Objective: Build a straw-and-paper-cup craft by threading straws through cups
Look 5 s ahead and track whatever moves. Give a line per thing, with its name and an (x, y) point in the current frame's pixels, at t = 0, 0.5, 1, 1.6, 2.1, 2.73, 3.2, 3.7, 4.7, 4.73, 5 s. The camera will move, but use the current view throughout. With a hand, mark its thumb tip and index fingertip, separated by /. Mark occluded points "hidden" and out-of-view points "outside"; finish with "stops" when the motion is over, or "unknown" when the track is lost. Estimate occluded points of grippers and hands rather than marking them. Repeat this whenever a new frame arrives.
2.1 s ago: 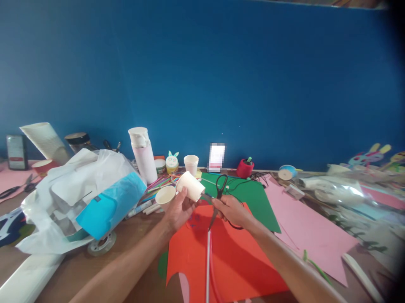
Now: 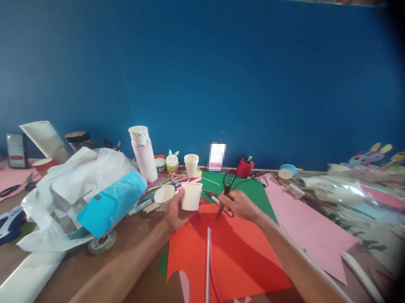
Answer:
white paper cup: (191, 196) (194, 198) (198, 199) (194, 197) (193, 196) (195, 200) (193, 201) (196, 203) (186, 222) stops
black-handled scissors: (225, 197) (224, 195) (224, 198) (229, 189) (233, 193) (243, 197) (245, 196) (248, 199) stops
left hand: (185, 190)/(195, 188) (190, 194)/(193, 188) (196, 200)/(196, 188) (198, 205)/(195, 191) (199, 207)/(195, 191) (200, 209)/(197, 191) (201, 210)/(199, 195) (204, 214)/(199, 196) (191, 240)/(189, 208) (190, 240)/(188, 208) (189, 239)/(189, 212)
right hand: (220, 196)/(223, 208) (219, 197)/(228, 209) (219, 198)/(224, 211) (227, 192)/(232, 199) (237, 191)/(233, 185) (249, 196)/(244, 190) (246, 193)/(242, 189) (220, 201)/(221, 200) (214, 204)/(213, 207) (213, 206)/(212, 208) (210, 225)/(206, 226)

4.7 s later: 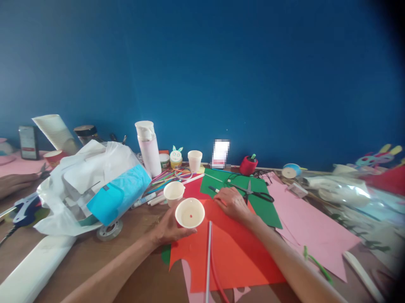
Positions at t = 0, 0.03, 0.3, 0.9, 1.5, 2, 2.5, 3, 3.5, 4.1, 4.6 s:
white paper cup: (190, 214) (190, 213) (190, 214) (187, 217) (151, 187) (149, 188) (166, 197) (179, 191) (179, 187) (167, 192) (172, 200)
white paper cup: (174, 193) (174, 193) (174, 193) (174, 193) (174, 193) (174, 193) (183, 188) (192, 183) (196, 185) stops
white and pink straws: (210, 259) (210, 259) (209, 261) (187, 260) (184, 228) (184, 230) (184, 227) (185, 224) (186, 223) (191, 206) (192, 188)
left hand: (194, 230)/(193, 200) (193, 231)/(192, 201) (193, 229)/(193, 205) (188, 233)/(192, 212) (155, 198)/(161, 186) (154, 197)/(159, 181) (169, 212)/(173, 187) (184, 201)/(187, 182) (183, 194)/(188, 180) (174, 201)/(171, 184) (178, 208)/(176, 189)
right hand: (217, 199)/(216, 201) (216, 200)/(215, 203) (213, 217)/(209, 218) (213, 228)/(211, 226) (221, 225)/(218, 224) (218, 226)/(214, 226) (218, 225)/(214, 225) (218, 223)/(215, 223) (217, 222)/(214, 223) (222, 215)/(218, 216) (217, 207)/(214, 207)

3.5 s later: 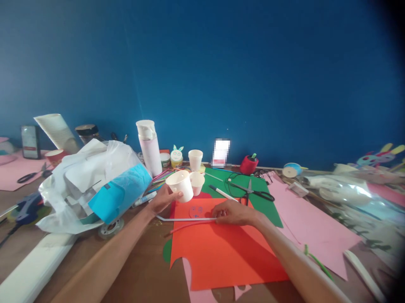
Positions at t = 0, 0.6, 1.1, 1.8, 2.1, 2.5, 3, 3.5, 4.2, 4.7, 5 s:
white paper cup: (180, 185) (168, 190) (174, 199) (171, 198) (172, 194) (182, 196) (180, 195) (181, 199) stops
white and pink straws: (187, 221) (192, 204) (193, 186) (192, 185) (191, 182) (189, 181) (190, 181) (189, 181) (189, 182) (191, 181) (201, 178)
left hand: (184, 192)/(189, 178) (175, 200)/(172, 183) (179, 207)/(177, 187) (170, 201)/(163, 172) (180, 202)/(184, 197) (191, 207)/(197, 207) (176, 194)/(178, 185) (171, 195)/(177, 191) (161, 187)/(163, 187) (166, 184)/(164, 187) (161, 182)/(163, 181)
right hand: (218, 220)/(215, 221) (223, 214)/(219, 214) (218, 205)/(214, 205) (215, 205)/(212, 206) (213, 203)/(209, 203) (209, 205)/(204, 204) (210, 204)/(205, 202) (210, 204)/(205, 203) (207, 206)/(202, 205) (207, 206)/(204, 205) (210, 204)/(208, 203)

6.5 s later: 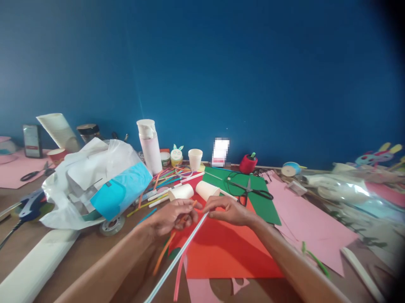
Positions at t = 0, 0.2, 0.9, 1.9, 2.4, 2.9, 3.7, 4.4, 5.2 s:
white and pink straws: (180, 255) (176, 252) (177, 250) (185, 246) (189, 248) (191, 247) stops
orange straw: (170, 241) (175, 240) (176, 237) (182, 233) (186, 234) (186, 233) stops
left hand: (195, 208)/(201, 209) (199, 210)/(202, 215) (203, 212)/(201, 217) (205, 204)/(208, 211) (207, 204)/(210, 209) (209, 202)/(211, 207) (208, 201)/(214, 206) (207, 200)/(214, 207) (210, 204)/(214, 208)
right hand: (210, 215)/(203, 214) (207, 216)/(200, 214) (206, 212)/(203, 210) (205, 204)/(205, 200) (206, 203)/(205, 199) (210, 195)/(204, 196) stops

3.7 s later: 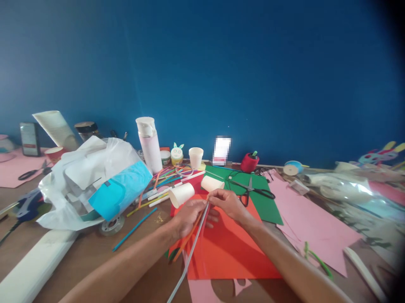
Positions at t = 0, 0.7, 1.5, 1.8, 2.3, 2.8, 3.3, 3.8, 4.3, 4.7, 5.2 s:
white and pink straws: (192, 250) (192, 249) (194, 249) (192, 248) (193, 246) (192, 247) (193, 247) (193, 247) (192, 245) (191, 245) (191, 242)
left hand: (209, 202)/(216, 207) (208, 201)/(216, 207) (212, 204)/(216, 208) (210, 203)/(212, 208) (210, 203)/(213, 207) (210, 202)/(213, 207) (210, 202)/(212, 206) (208, 204)/(211, 207) (205, 201)/(208, 203) (205, 200)/(207, 203) (203, 197)/(207, 199)
right hand: (210, 198)/(208, 200) (211, 199)/(209, 201) (210, 198)/(208, 198) (210, 197)/(206, 196) (209, 197)/(207, 197) (210, 196)/(206, 196) (210, 196)/(206, 196) (223, 189)/(219, 184) (222, 183)/(221, 181) (220, 184)/(216, 183) (215, 189)/(211, 182)

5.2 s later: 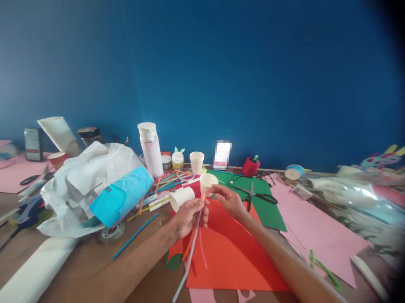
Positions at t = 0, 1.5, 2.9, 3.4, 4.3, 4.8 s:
white and pink straws: (192, 250) (196, 254) (193, 253) (194, 252) (195, 256) (195, 258)
orange straw: (190, 237) (194, 243) (189, 244) (190, 247) (190, 251) (193, 245)
pale pink pipe cleaner: hidden hidden (186, 175) (183, 175) (190, 187) (220, 212)
left hand: (205, 203)/(209, 205) (212, 208)/(214, 215) (209, 211)/(211, 216) (209, 211)/(210, 217) (210, 213)/(209, 219) (208, 211)/(210, 215)
right hand: (217, 194)/(212, 187) (213, 199)/(213, 212) (208, 186)/(204, 187) (189, 174)/(188, 176) (199, 199)/(199, 200) (230, 218)/(227, 220)

